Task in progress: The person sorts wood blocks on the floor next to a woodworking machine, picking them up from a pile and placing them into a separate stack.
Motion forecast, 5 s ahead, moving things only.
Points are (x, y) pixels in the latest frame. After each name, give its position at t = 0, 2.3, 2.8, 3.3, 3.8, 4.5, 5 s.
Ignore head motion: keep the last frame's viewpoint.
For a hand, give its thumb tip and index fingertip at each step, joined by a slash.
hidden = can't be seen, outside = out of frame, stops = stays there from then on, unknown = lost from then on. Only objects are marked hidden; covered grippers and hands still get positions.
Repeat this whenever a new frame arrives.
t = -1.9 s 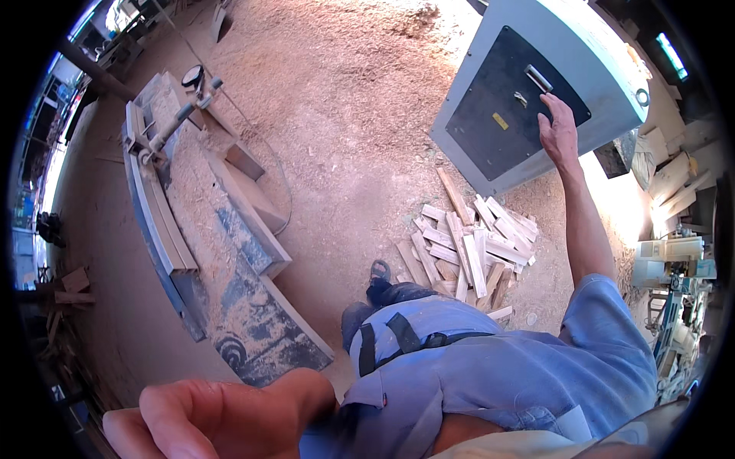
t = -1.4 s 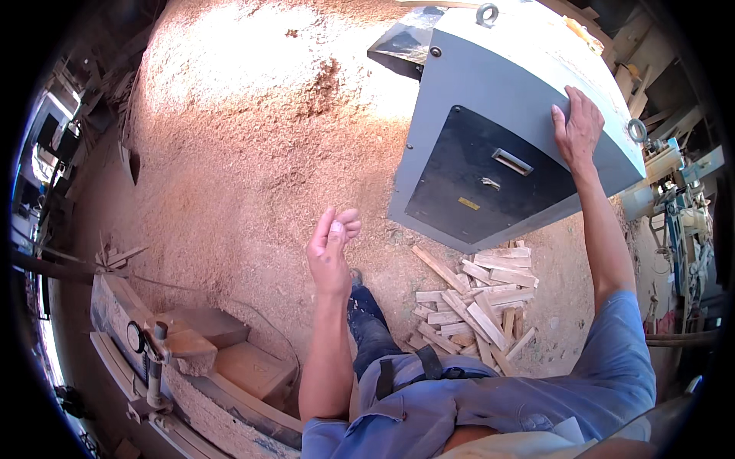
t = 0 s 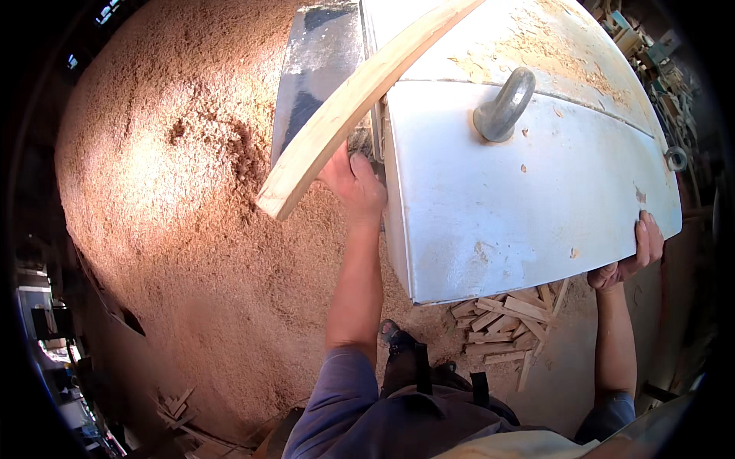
small dark tape measure: (361, 142) hidden (648, 302) hidden hidden (597, 88) (571, 79)
left hand: (355, 148)/(346, 132) (629, 330)/(627, 322) (649, 302)/(647, 294) (659, 248)/(656, 240) (641, 151)/(636, 142) (596, 85)/(593, 82) (566, 72)/(567, 78)
right hand: (610, 258)/(639, 219) (570, 432)/(570, 430) (632, 357)/(630, 354) (651, 220)/(648, 214) (645, 214)/(640, 213) (566, 64)/(560, 61) (517, 37)/(507, 28)

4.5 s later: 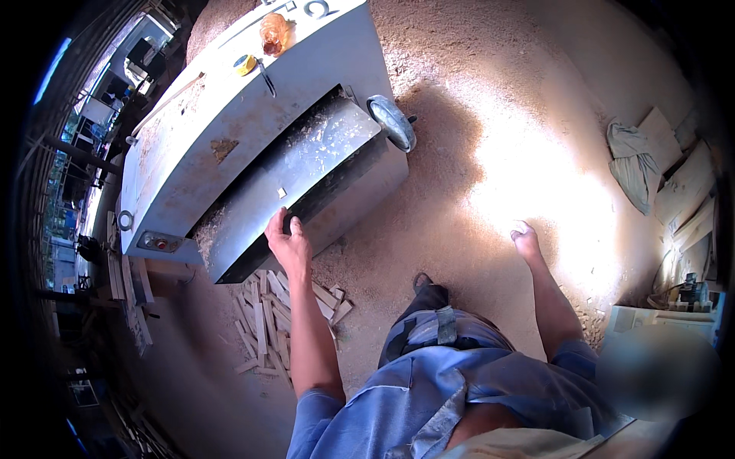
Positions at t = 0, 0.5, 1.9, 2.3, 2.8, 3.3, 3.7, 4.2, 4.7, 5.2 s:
grey metal handwheel with crank handle: (392, 123) (392, 123) (391, 137) (392, 139) (390, 137) (384, 132) (381, 128) (392, 135) (388, 129) (384, 126)
small dark tape measure: (288, 223) (279, 189) (280, 193) (278, 193) (279, 193) (275, 197) (275, 198) (279, 192) (279, 193) (282, 188)
left hand: (295, 221)/(285, 211) (286, 180)/(271, 183) (284, 188)/(279, 189) (286, 189)/(280, 190) (285, 188)/(277, 189) (284, 196)/(279, 193) (283, 196)/(278, 195) (285, 190)/(281, 188) (285, 190)/(279, 189) (280, 187)/(270, 182)
right hand: (509, 234)/(508, 225) (427, 141)/(420, 122) (419, 139)/(416, 141) (418, 142)/(415, 143) (390, 123)/(388, 125) (394, 124)/(392, 129) (400, 129)/(396, 132) (413, 145)/(412, 147) (387, 123)/(390, 121) (406, 141)/(406, 139)

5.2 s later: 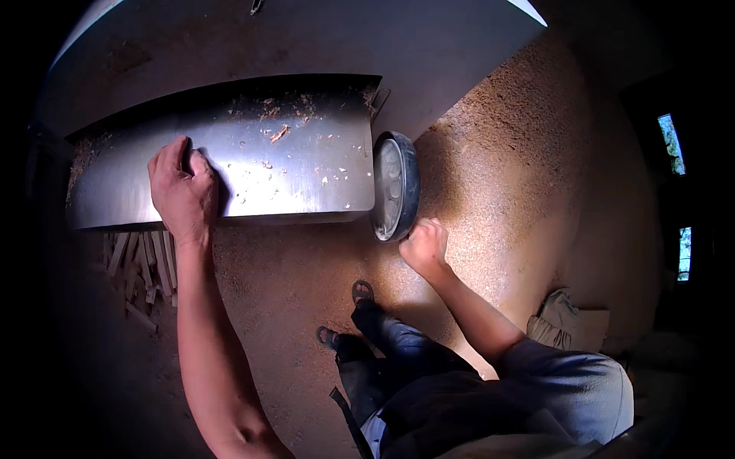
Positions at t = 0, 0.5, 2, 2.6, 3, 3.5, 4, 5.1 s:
grey metal handwheel with crank handle: (395, 186) (416, 172) (417, 158) (419, 161) (411, 160) (392, 178) (417, 163) (417, 168)
small dark tape measure: (193, 160) (368, 374) (374, 376) (375, 376) (373, 379) (368, 381) (372, 377) (373, 374)
left hand: (191, 158)/(185, 138) (370, 374)/(354, 370) (383, 374)/(367, 378) (384, 375)/(369, 378) (382, 377)/(368, 380) (378, 377)/(363, 381) (382, 377)/(366, 379) (384, 374)/(368, 376)
right hand: (400, 211)/(401, 209) (413, 166)/(412, 160) (425, 142)/(424, 136) (413, 169)/(411, 163) (414, 146)/(415, 143) (409, 188)/(404, 180) (413, 180)/(410, 173) (414, 176)/(412, 171)

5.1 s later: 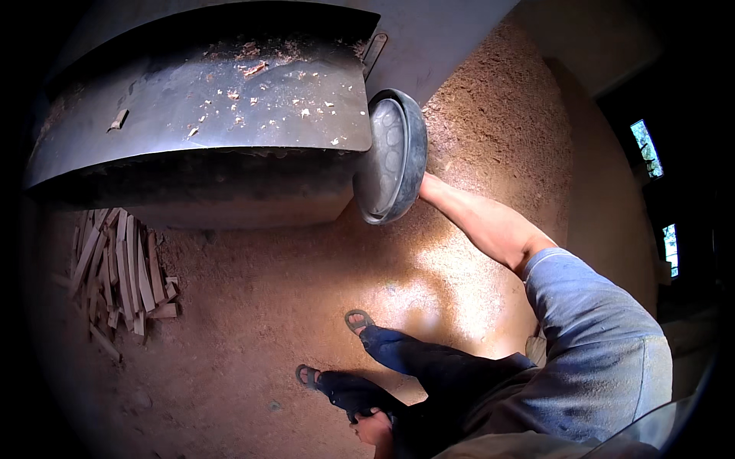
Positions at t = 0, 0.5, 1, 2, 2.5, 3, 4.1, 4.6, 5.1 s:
grey metal handwheel with crank handle: (390, 156) (366, 160) (368, 158) (360, 157) (371, 158) (384, 153) (383, 158) (363, 162) (368, 158)
right hand: (387, 165)/(385, 161) (374, 117)/(376, 116) (371, 198)/(373, 193) (373, 115)/(374, 114) (377, 186)/(377, 182) (379, 153)/(382, 148) (382, 173)/(379, 169) (361, 157)/(361, 149) (399, 88)/(354, 82)

